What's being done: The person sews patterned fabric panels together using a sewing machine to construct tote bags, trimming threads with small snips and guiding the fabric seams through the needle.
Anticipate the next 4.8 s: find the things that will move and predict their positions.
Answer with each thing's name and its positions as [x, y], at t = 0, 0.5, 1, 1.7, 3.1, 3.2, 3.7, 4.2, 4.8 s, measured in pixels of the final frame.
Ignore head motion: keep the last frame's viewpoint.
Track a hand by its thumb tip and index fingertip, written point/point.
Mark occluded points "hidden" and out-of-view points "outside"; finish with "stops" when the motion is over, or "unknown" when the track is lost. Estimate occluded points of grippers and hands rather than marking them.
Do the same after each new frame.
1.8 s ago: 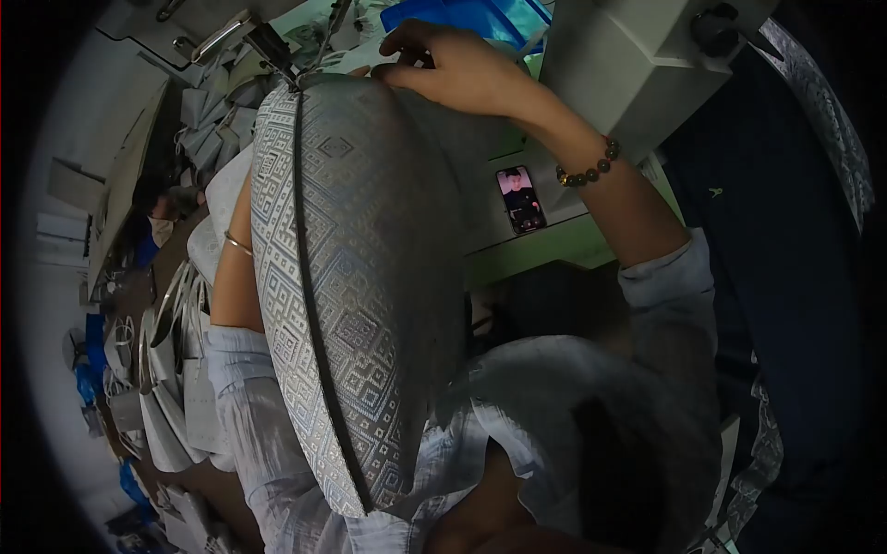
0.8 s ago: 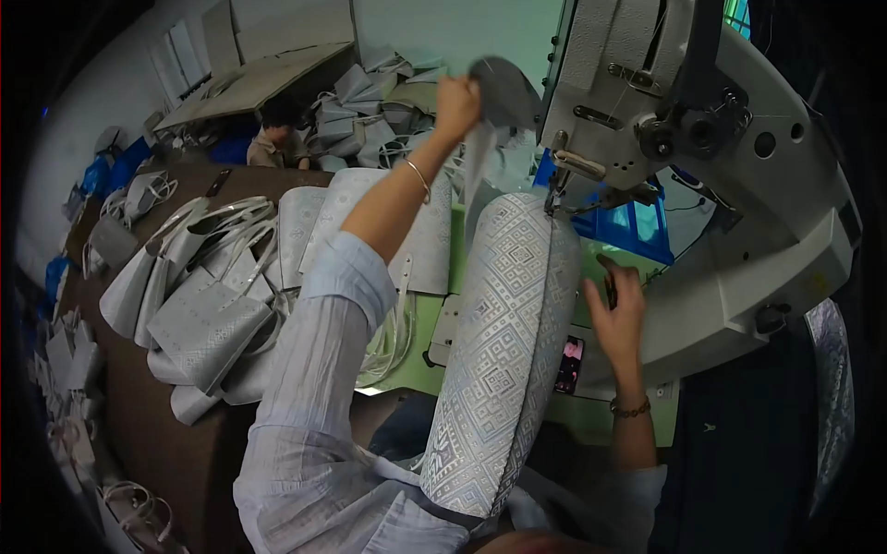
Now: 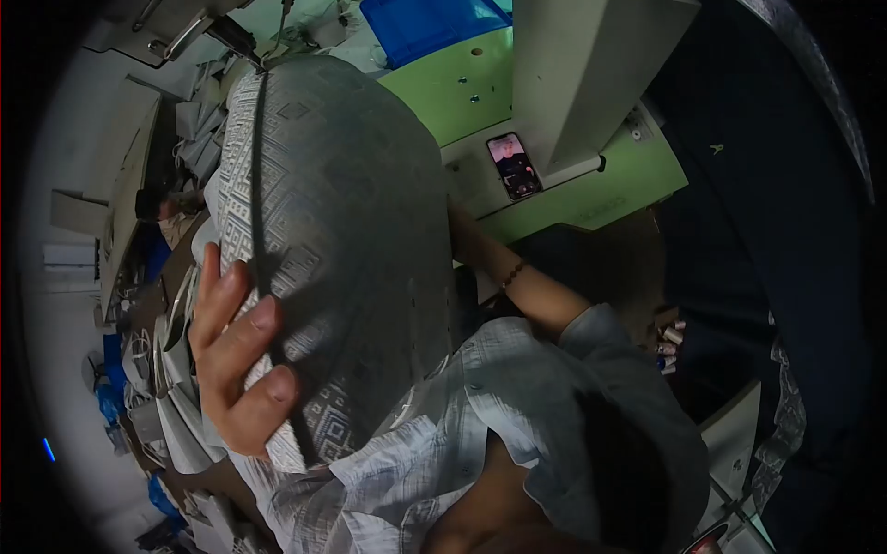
patterned silver tote bag: [340, 249] [317, 256] [354, 233] [325, 183] [315, 191] [313, 187] [298, 165] [288, 146] [279, 129]
small black thread snips: hidden hidden hidden hidden [485, 321] [488, 317] [480, 285] [466, 224] [464, 169]
left hand: [319, 417]/[285, 369] [282, 490]/[201, 350] [280, 386]/[276, 378] [360, 357]/[387, 321] [329, 360]/[337, 373] [328, 354]/[334, 367] [310, 325]/[311, 331] [287, 289]/[283, 281] [259, 244]/[258, 224]
right hand: [437, 189]/[414, 217] [388, 233]/[379, 239] [422, 148]/[414, 140] [417, 318]/[414, 274] [449, 293]/[415, 305] [450, 288]/[418, 296] [433, 259]/[401, 247] [425, 213]/[378, 203] [436, 142]/[368, 142]

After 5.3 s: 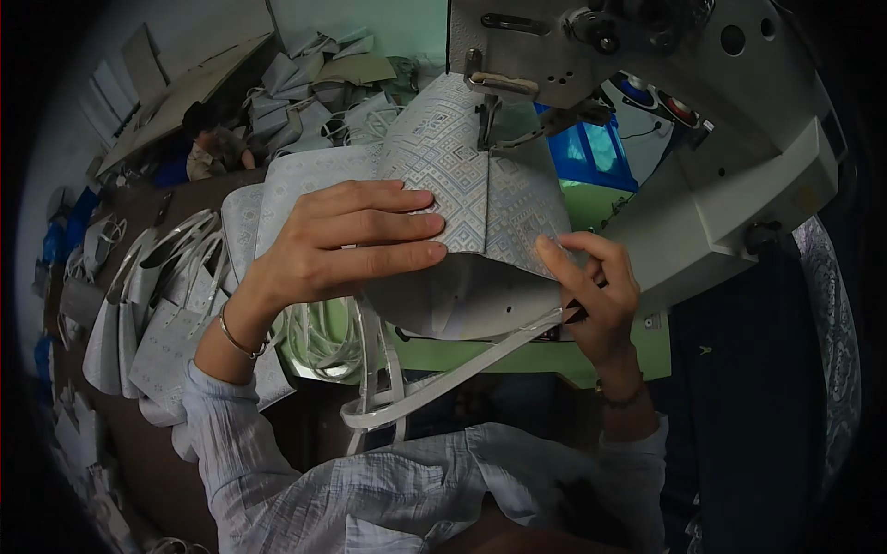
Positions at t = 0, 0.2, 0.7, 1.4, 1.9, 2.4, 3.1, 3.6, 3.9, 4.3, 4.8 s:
patterned silver tote bag: [471, 208] [473, 202] [475, 196] [481, 211] [474, 226] [447, 254] [438, 268] [419, 261] [419, 259] [411, 259] [482, 246]
small black thread snips: [578, 305] [579, 294] [579, 260] [577, 224] [573, 215] [578, 230] [594, 226] [567, 202] [570, 195] [572, 222] [547, 348]
left hand: [405, 262]/[439, 250] [408, 246]/[442, 231] [403, 200]/[441, 193] [392, 157]/[449, 148] [421, 110]/[444, 120] [419, 160]/[426, 173] [361, 308]/[378, 289] [358, 333]/[354, 302] [355, 336]/[348, 301] [352, 320]/[332, 285] [531, 302]/[506, 288]
right hand: [545, 282]/[541, 246] [546, 270]/[541, 231] [555, 239]/[544, 196] [571, 206]/[546, 162] [562, 204]/[538, 162] [543, 209]/[540, 176] [576, 225]/[568, 211] [537, 207]/[533, 181] [544, 203]/[541, 181] [552, 224]/[541, 206] [538, 342]/[545, 329]

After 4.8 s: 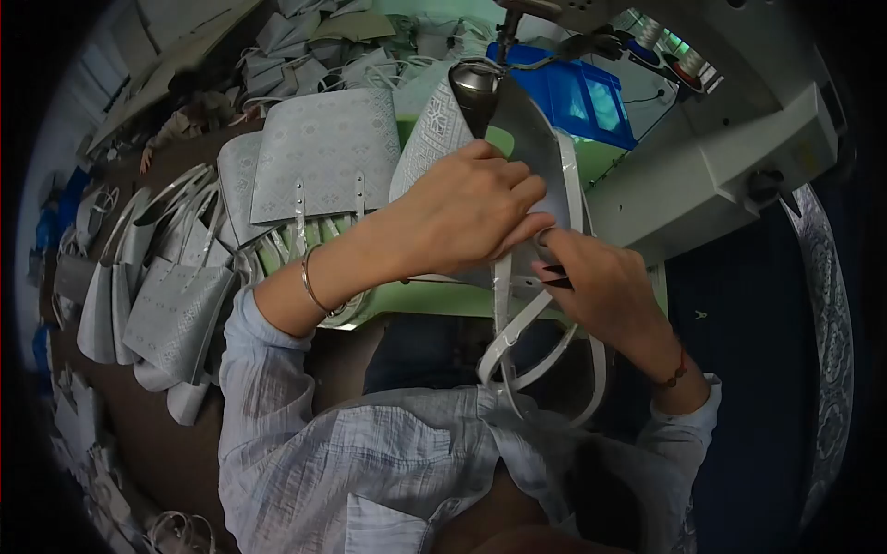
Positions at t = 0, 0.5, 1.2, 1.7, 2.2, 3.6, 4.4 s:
patterned silver tote bag: [492, 166] [511, 224] [463, 219] [531, 200] [480, 207] [485, 191] [487, 192]
small black thread snips: [557, 277] [589, 334] [628, 258] [599, 363] [623, 137] [614, 99] [624, 95]
left hand: [544, 222]/[517, 209] [494, 337]/[481, 323] [423, 350]/[430, 333] [465, 327]/[471, 314] [444, 110]/[441, 82] [469, 68]/[458, 68] [481, 59]/[460, 58]
right hand: [548, 271]/[555, 257] [582, 329]/[597, 319] [632, 248]/[631, 234] [581, 351]/[590, 309] [565, 126]/[580, 132] [567, 95]/[580, 110] [578, 91]/[584, 81]

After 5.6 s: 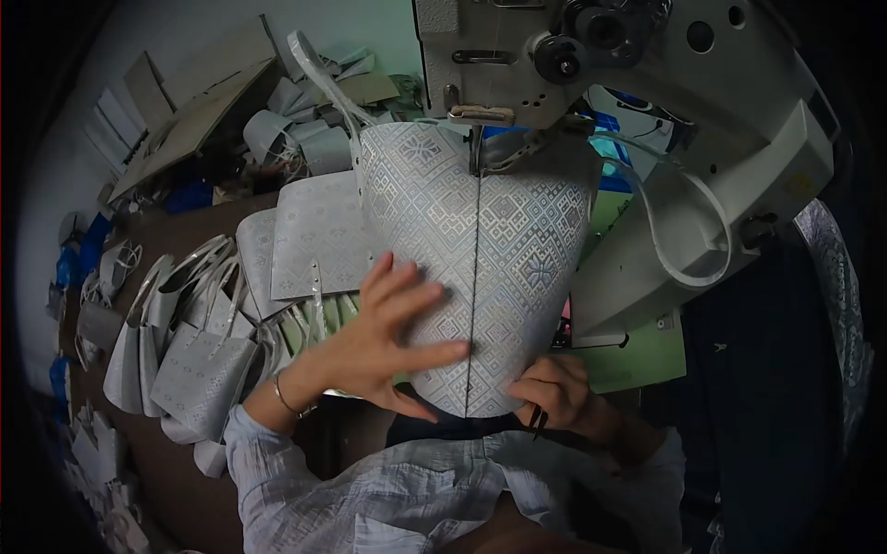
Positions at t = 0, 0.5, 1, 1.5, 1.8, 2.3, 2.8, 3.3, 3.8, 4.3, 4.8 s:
patterned silver tote bag: [478, 263] [472, 251] [472, 237] [472, 219] [469, 211] [467, 191] [463, 180] [452, 171] [460, 171] [463, 173] [453, 182]
small black thread snips: [538, 417] [539, 403] [552, 381] [559, 355] [561, 337] [560, 303] [564, 266] [566, 234] [559, 207] [554, 206] [555, 214]
left hand: [442, 383]/[459, 332] [424, 381]/[438, 383] [427, 356]/[444, 353] [429, 329]/[448, 322] [429, 311]/[448, 301] [433, 278]/[444, 268] [430, 245]/[443, 232] [427, 211]/[438, 204] [423, 184]/[447, 175] [424, 179]/[449, 162] [424, 181]/[446, 163]
right hand: [507, 398]/[515, 383] [522, 379]/[515, 370] [528, 359]/[523, 345] [539, 331]/[526, 313] [542, 313]/[528, 294] [538, 282]/[530, 263] [542, 246]/[531, 228] [543, 218]/[530, 199] [538, 194]/[529, 176] [537, 200]/[527, 170] [542, 207]/[523, 176]

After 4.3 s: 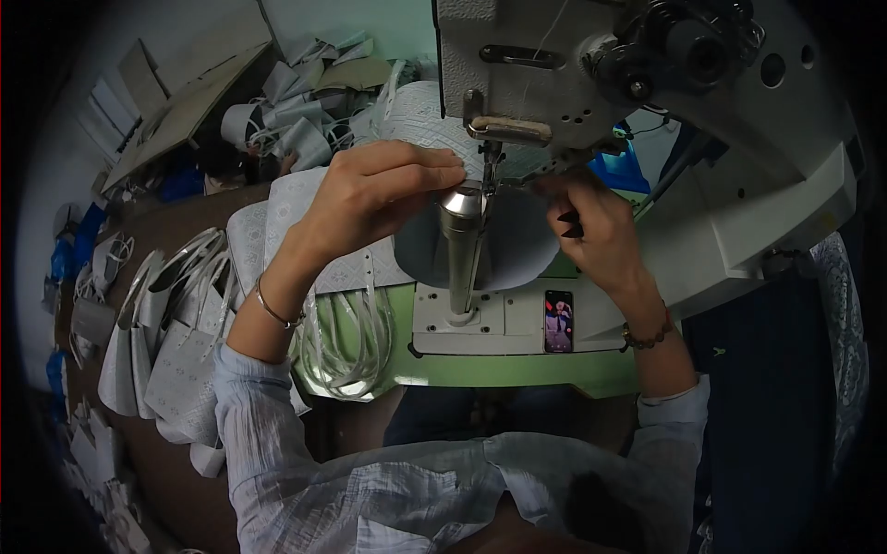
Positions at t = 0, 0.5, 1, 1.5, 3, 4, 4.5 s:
patterned silver tote bag: [471, 180] [454, 192] [446, 197] [446, 201] [510, 269] stops
patterned silver tote bag: [340, 249] [340, 249] [340, 249] [340, 249] [331, 236] [325, 311] [313, 372]
small black thread snips: [571, 223] [572, 232] [574, 236] [570, 241] [580, 302] [483, 332] [469, 312]
left hand: [428, 191]/[458, 173] [428, 192]/[455, 175] [425, 198]/[454, 175] [423, 199]/[454, 173] [280, 278]/[257, 249] [189, 313]/[196, 293] [175, 328]/[188, 308]
right hand: [552, 214]/[544, 183] [557, 221]/[540, 189] [560, 220]/[543, 193] [554, 230]/[538, 194] [571, 290]/[561, 276] [455, 329]/[448, 293] [422, 305]/[424, 263]

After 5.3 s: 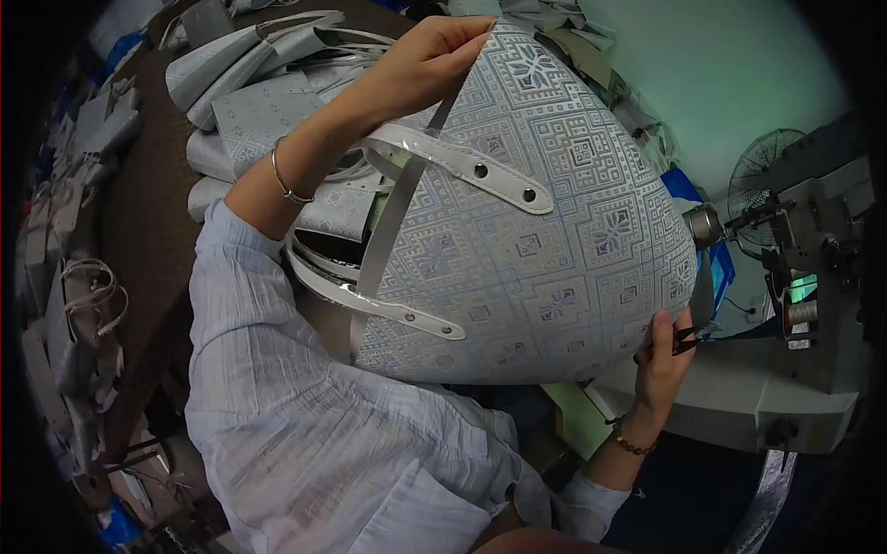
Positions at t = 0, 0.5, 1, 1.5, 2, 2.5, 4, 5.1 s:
patterned silver tote bag: [534, 229] [534, 229] [535, 228] [499, 255] [500, 251] [518, 251] [635, 345] [643, 336]
small black thread snips: [685, 341] [679, 344] [676, 340] hidden hidden hidden [751, 308] [748, 300]
left hand: [490, 50]/[518, 46] [500, 66]/[524, 64] [512, 78]/[530, 80] [580, 84]/[584, 88] [576, 93]/[578, 100] [513, 111]/[528, 115] [729, 230]/[716, 223] [724, 227]/[718, 222]
right hand: [664, 313]/[661, 286] [655, 320]/[653, 297] [658, 318]/[652, 304] [671, 291]/[645, 267] [669, 291]/[643, 270] [661, 286]/[636, 267] [738, 280]/[726, 291] [735, 272]/[724, 283]

